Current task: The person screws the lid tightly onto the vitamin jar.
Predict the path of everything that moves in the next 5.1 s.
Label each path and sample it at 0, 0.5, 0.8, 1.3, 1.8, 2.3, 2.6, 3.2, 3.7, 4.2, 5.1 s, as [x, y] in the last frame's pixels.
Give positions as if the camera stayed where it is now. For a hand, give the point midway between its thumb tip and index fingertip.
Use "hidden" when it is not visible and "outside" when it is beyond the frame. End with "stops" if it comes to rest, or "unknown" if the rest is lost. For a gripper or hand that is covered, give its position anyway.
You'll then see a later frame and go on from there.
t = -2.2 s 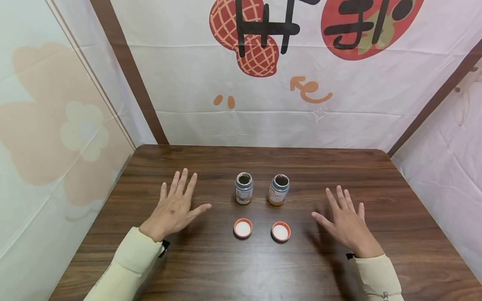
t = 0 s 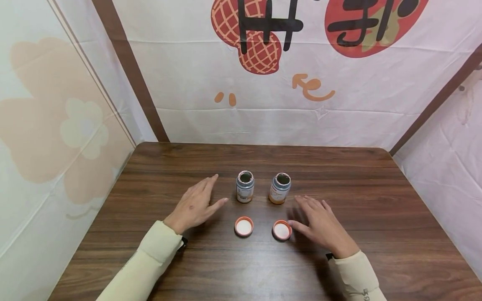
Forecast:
left hand: [212, 187] [219, 184] [222, 184] unknown
right hand: [282, 209] [275, 212] [272, 213] [266, 215] [258, 220] [251, 223] [247, 225] [240, 227] [234, 228] stops

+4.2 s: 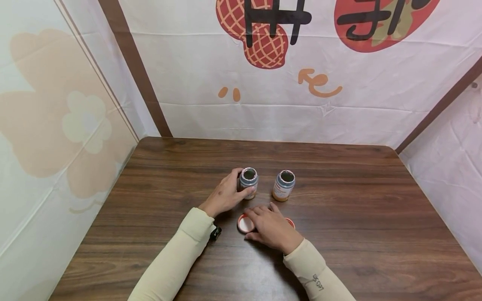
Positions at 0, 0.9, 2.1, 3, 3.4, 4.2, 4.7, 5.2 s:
gray vitamin jar: [249, 183] [248, 183] [248, 186] [247, 189] [247, 190] [247, 192] stops
gray jar lid with orange inner rim: [246, 223] [246, 224] [246, 224] [245, 222] [245, 223] [248, 221] [255, 219] [260, 217]
left hand: [240, 179] [240, 179] [240, 182] [239, 185] [239, 187] [240, 190] stops
right hand: [235, 224] [234, 225] [234, 225] [233, 223] [233, 222] [235, 221] [242, 219] [248, 217]

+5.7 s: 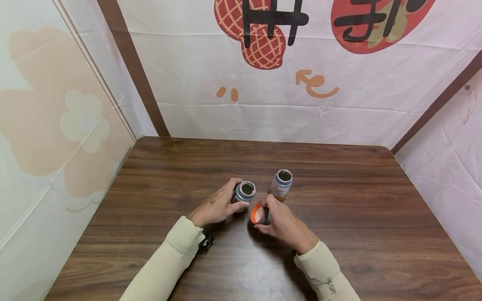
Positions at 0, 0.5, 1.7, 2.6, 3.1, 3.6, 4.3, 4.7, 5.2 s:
gray jar lid with orange inner rim: [259, 214] [261, 210] [263, 204] [259, 198] [258, 196] [255, 196] stops
right hand: [249, 216] [250, 211] [251, 202] [246, 196] [246, 197] [243, 195] [239, 194] stops

